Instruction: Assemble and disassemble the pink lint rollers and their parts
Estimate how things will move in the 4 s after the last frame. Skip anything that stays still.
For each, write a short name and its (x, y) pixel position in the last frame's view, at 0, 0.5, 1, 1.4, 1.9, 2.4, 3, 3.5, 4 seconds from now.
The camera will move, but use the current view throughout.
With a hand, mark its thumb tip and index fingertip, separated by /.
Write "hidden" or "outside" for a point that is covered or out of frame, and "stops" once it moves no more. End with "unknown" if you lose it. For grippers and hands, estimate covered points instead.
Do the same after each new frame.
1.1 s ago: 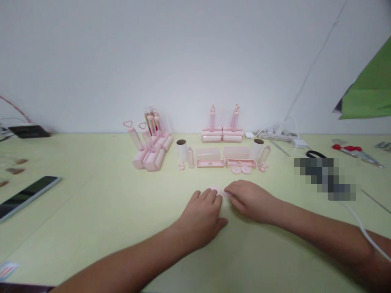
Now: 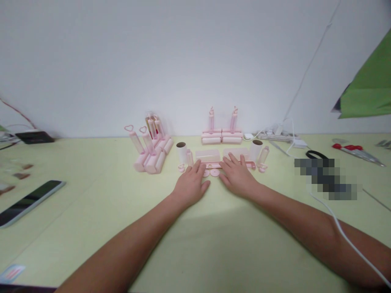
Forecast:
pink lint roller frame with heart handle: (150, 148) (150, 148) (150, 148) (150, 148) (149, 148) (151, 151) (141, 143) (195, 172) (168, 156)
translucent pink roller cover: (156, 164) (156, 164) (156, 164) (156, 164) (158, 164) (161, 167) (158, 156) (220, 182) (237, 161)
white lint roll: (156, 164) (156, 164) (156, 164) (156, 164) (158, 164) (161, 167) (157, 156) (218, 182) (197, 167)
left hand: (209, 182)/(207, 165) (204, 182)/(205, 173) (203, 182)/(203, 172) (204, 180)/(205, 170) (153, 154)/(147, 155) (158, 166)/(150, 166) (153, 148)/(148, 150) (209, 181)/(209, 177) (182, 162)/(182, 159)
right hand: (220, 174)/(220, 164) (222, 183)/(221, 171) (220, 184)/(220, 172) (218, 185)/(215, 176) (212, 198)/(207, 194) (212, 200)/(207, 198) (212, 201)/(207, 198) (219, 186)/(212, 177) (235, 167)/(236, 155)

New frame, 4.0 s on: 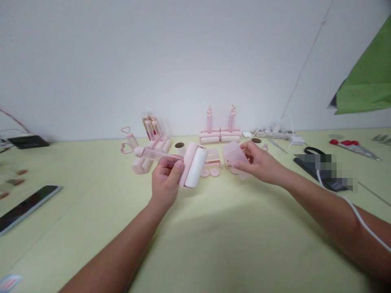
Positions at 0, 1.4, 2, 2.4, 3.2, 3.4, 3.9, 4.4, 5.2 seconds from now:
pink lint roller frame with heart handle: (167, 157) (221, 183) (222, 199) (222, 200) (212, 212) (212, 213) (213, 216) (172, 209) (154, 204)
translucent pink roller cover: (236, 160) hidden (247, 176) stops
white lint roll: (196, 167) (251, 184) (241, 195) (241, 195) (233, 206) (231, 210) (241, 218) (233, 194) (228, 201)
pink round end cap: hidden hidden hidden hidden hidden hidden hidden (233, 186) (212, 198)
left hand: (181, 162)/(181, 160) (205, 186)/(207, 176) (229, 206)/(221, 203) (231, 207)/(221, 203) (237, 208)/(229, 211) (241, 214)/(228, 213) (242, 217)/(226, 221) (211, 199)/(205, 200) (214, 201)/(220, 195)
right hand: (235, 166)/(235, 153) (242, 175)/(241, 171) (229, 196)/(230, 187) (228, 198)/(231, 187) (221, 223)/(222, 212) (222, 225)/(221, 216) (226, 231)/(225, 214) (226, 206)/(225, 182) (225, 212)/(217, 194)

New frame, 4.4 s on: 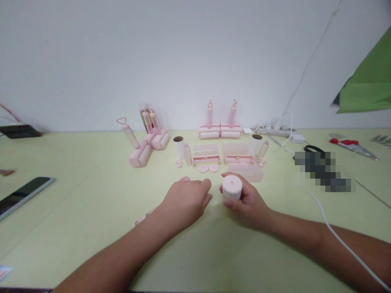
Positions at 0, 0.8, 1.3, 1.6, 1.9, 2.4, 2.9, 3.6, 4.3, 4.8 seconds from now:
pink lint roller frame with heart handle: (168, 203) (150, 198) stops
translucent pink roller cover: (246, 173) (246, 173) (246, 173) (246, 173) (239, 175) (226, 175) stops
white lint roll: (232, 190) (226, 197) (226, 198) (226, 196) (227, 201) (224, 199) (225, 197) (225, 197) (223, 195) (251, 175)
pink round end cap: (232, 182) (210, 194) (211, 196) (209, 195) (209, 201) (206, 197) (207, 197) (208, 197) (205, 193) (210, 196)
left hand: (209, 195)/(203, 196) (212, 197)/(218, 190) (210, 201)/(218, 193) (206, 200)/(214, 192) (206, 206)/(214, 197) (204, 202)/(212, 194) (204, 202)/(214, 192) (205, 202)/(216, 192) (203, 197)/(212, 194) (212, 200)/(209, 198)
right hand: (225, 202)/(224, 178) (222, 208)/(216, 190) (222, 209)/(216, 193) (226, 198)/(226, 179) (235, 180)/(232, 173) (234, 188)/(226, 182) (246, 203)/(229, 195) (247, 203)/(230, 195) (244, 207)/(232, 193) (272, 185)/(265, 164)

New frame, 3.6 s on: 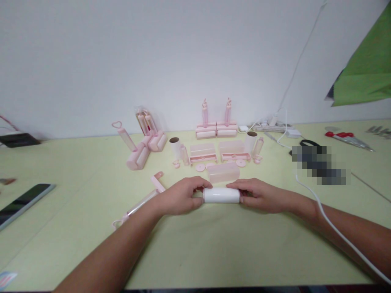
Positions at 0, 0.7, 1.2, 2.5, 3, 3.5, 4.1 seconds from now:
pink lint roller frame with heart handle: (147, 199) (147, 199) (147, 199) (147, 199) (161, 196) (176, 192) (233, 210)
white lint roll: (221, 195) (219, 193) (244, 173) (247, 165) stops
pink round end cap: (203, 195) (201, 192) (206, 194) (212, 196) (212, 189) stops
pink round end cap: (239, 196) (240, 195) (241, 193) (238, 193) (225, 187) stops
left hand: (201, 201)/(212, 191) (199, 196)/(208, 193) (208, 199)/(205, 197) (207, 199)/(212, 198) (180, 180)/(179, 182) (178, 201)/(178, 201) (236, 227)/(221, 212)
right hand: (243, 200)/(226, 192) (240, 204)/(227, 191) (264, 180)/(257, 161) (243, 197)/(239, 196) (234, 205)/(223, 189) (237, 206)/(223, 195) (255, 211)/(237, 212)

